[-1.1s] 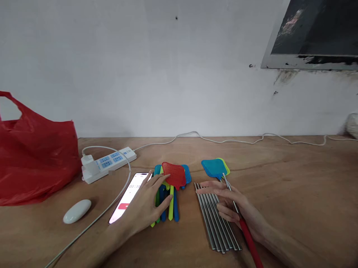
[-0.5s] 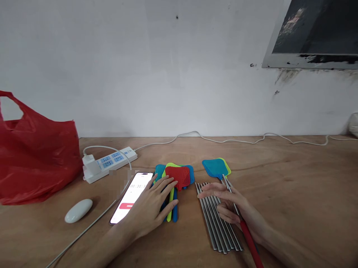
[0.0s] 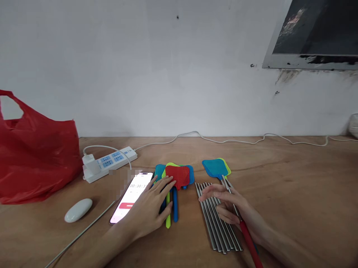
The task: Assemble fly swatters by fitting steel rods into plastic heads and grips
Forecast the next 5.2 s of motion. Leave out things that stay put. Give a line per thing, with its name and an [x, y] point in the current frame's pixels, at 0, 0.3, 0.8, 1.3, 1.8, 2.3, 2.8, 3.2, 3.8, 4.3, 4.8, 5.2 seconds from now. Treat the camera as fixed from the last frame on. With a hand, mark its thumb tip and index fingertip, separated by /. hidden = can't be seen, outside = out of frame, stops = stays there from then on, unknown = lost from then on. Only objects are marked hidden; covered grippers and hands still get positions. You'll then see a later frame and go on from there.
red plastic grip: [251, 243] [250, 244] [229, 240] [183, 210] [181, 211] [169, 208] [168, 199] [172, 205] stops
telescopic steel rod: [232, 199] [231, 199] [235, 199] [211, 195] [219, 189] [229, 186] [225, 191] [225, 192] [200, 201] [192, 203] [193, 217] [193, 217]
left hand: [169, 202]/[178, 182] [174, 201]/[178, 183] [175, 201]/[180, 187] [180, 215]/[174, 218] [174, 211]/[171, 229] [169, 212]/[159, 222] [168, 204]/[156, 222] [171, 205]/[165, 215] [181, 220]/[173, 223] [176, 210]/[170, 216] [178, 219]/[167, 236] [166, 219]/[160, 237]
right hand: [212, 192]/[205, 195] [212, 192]/[204, 195] [224, 177]/[226, 203] [211, 191]/[205, 196] [223, 183]/[218, 190] [232, 174]/[233, 183] [228, 176]/[227, 186] [227, 176]/[226, 186] [211, 190]/[203, 196] [202, 199]/[204, 200] [205, 213]/[219, 226] [217, 211]/[222, 223]

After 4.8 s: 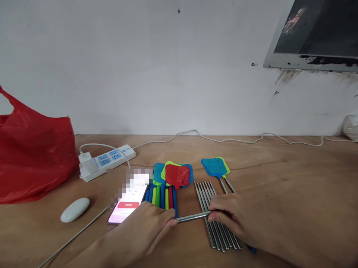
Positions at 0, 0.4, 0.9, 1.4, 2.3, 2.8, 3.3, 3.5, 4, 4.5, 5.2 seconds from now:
telescopic steel rod: [192, 217] [192, 216] [197, 226] [194, 221] [189, 219] [191, 223] [190, 224] [190, 215] [193, 214] [192, 214] [192, 217]
left hand: [177, 219]/[167, 235] [165, 219]/[159, 237] [194, 227]/[185, 244] [184, 222]/[176, 238] [175, 223]/[172, 236] [183, 224]/[177, 234] [176, 225]/[171, 236] [165, 217]/[163, 221] [167, 221]/[156, 228] [164, 218]/[158, 226] [170, 222]/[160, 233]
right hand: [205, 212]/[218, 225] [216, 211]/[221, 222] [207, 222]/[210, 236] [215, 217]/[222, 234] [215, 218]/[217, 233] [207, 225]/[207, 226] [212, 222]/[214, 228] [224, 212]/[227, 222] [227, 214]/[236, 223] [231, 211]/[230, 219] [225, 215]/[229, 227]

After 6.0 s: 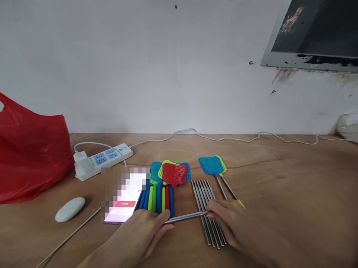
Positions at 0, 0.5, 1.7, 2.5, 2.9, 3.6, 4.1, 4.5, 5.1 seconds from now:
telescopic steel rod: [186, 217] [176, 205] [200, 215] stops
blue swatter head: [210, 165] [210, 165] [210, 165] [210, 165] [210, 167] [186, 170] [180, 190] stops
blue plastic grip: [242, 237] [242, 237] [242, 237] [242, 237] [237, 231] hidden [256, 260] [250, 260] [260, 259]
telescopic steel rod: [223, 191] [223, 191] [223, 191] [223, 191] [222, 187] [226, 201] [224, 225] [223, 230] [225, 229]
left hand: [174, 221]/[166, 232] [174, 209]/[164, 227] [170, 205]/[164, 219] [170, 205]/[163, 217] [170, 206]/[164, 219] [165, 191]/[162, 199] [169, 192]/[168, 203] [170, 191]/[167, 202] [168, 189]/[164, 199]
right hand: [213, 211]/[215, 226] [212, 178]/[208, 187] [199, 212]/[194, 204] [220, 181]/[224, 185] [223, 190]/[229, 195] [212, 184]/[205, 194] [201, 206]/[211, 223] [198, 211]/[212, 226] [201, 209]/[210, 227]

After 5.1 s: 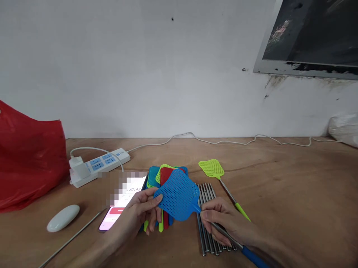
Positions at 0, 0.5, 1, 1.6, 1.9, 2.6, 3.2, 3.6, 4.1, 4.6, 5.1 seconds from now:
blue swatter head: [177, 195] [178, 193] [161, 175] [177, 200] [186, 181] [169, 174] [163, 178] [164, 179] [169, 178] stops
blue plastic grip: [255, 258] [252, 257] [253, 249] [254, 249] [255, 243] [256, 243] [255, 243] [254, 243] [253, 243] [176, 209] [174, 208]
telescopic steel rod: [224, 232] [222, 231] [228, 217] [225, 217] [228, 207] [229, 206] [228, 207] [228, 208] [229, 208] [206, 191] [205, 192]
left hand: [166, 193]/[162, 204] [165, 191]/[161, 202] [153, 179]/[147, 188] [166, 191]/[161, 207] [164, 191]/[167, 182] [159, 187]/[161, 176] [156, 188]/[159, 179] [158, 190]/[159, 180] [159, 189]/[160, 181] [167, 198]/[170, 207] [173, 210]/[171, 212]
right hand: [199, 213]/[209, 232] [199, 212]/[209, 230] [206, 192]/[214, 210] [205, 193]/[195, 205] [209, 185]/[199, 189] [210, 184]/[202, 190] [210, 184]/[204, 196] [209, 184]/[208, 201] [212, 182]/[211, 199] [214, 181]/[207, 186] [214, 182]/[209, 189]

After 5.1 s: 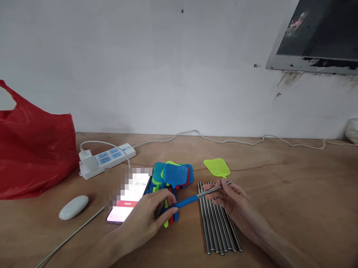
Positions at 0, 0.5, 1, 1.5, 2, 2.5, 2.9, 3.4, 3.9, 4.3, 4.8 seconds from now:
telescopic steel rod: [211, 191] [222, 185] [229, 202] [227, 209] [226, 210] [226, 210] [224, 208] [209, 197] [196, 209] stops
left hand: [177, 207]/[175, 208] [178, 208]/[177, 216] [176, 206]/[172, 206] [175, 212]/[163, 221] [183, 222]/[181, 218] [182, 223]/[191, 213] [181, 218]/[186, 211] [181, 218]/[188, 210] [182, 219]/[171, 228] [176, 212]/[173, 220] [177, 212]/[170, 223]
right hand: [221, 181]/[215, 187] [235, 173]/[234, 179] [230, 173]/[229, 182] [227, 176]/[227, 186] [225, 176]/[224, 186] [225, 177]/[224, 185] [225, 176]/[224, 186] [224, 178]/[217, 186] [210, 197]/[202, 201] [206, 207]/[207, 210] [207, 205]/[210, 211]

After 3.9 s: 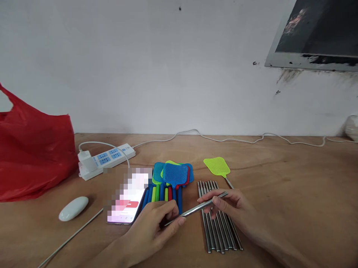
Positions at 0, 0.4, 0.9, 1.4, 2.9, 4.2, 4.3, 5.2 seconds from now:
telescopic steel rod: [196, 208] [195, 207] [195, 207] [194, 207] [196, 227] [193, 218] [194, 218] [193, 213]
left hand: [183, 218]/[172, 228] [176, 211]/[174, 219] [178, 212]/[171, 223] [177, 206]/[165, 227] [182, 228]/[175, 240] [164, 222]/[156, 233] [164, 222]/[155, 233] [180, 217]/[171, 227]
right hand: [210, 196]/[202, 200] [206, 206]/[207, 209] [207, 204]/[210, 210] [209, 203]/[214, 212] [211, 221]/[228, 238] [229, 219]/[235, 230] [229, 216]/[236, 229] [213, 211]/[215, 220]

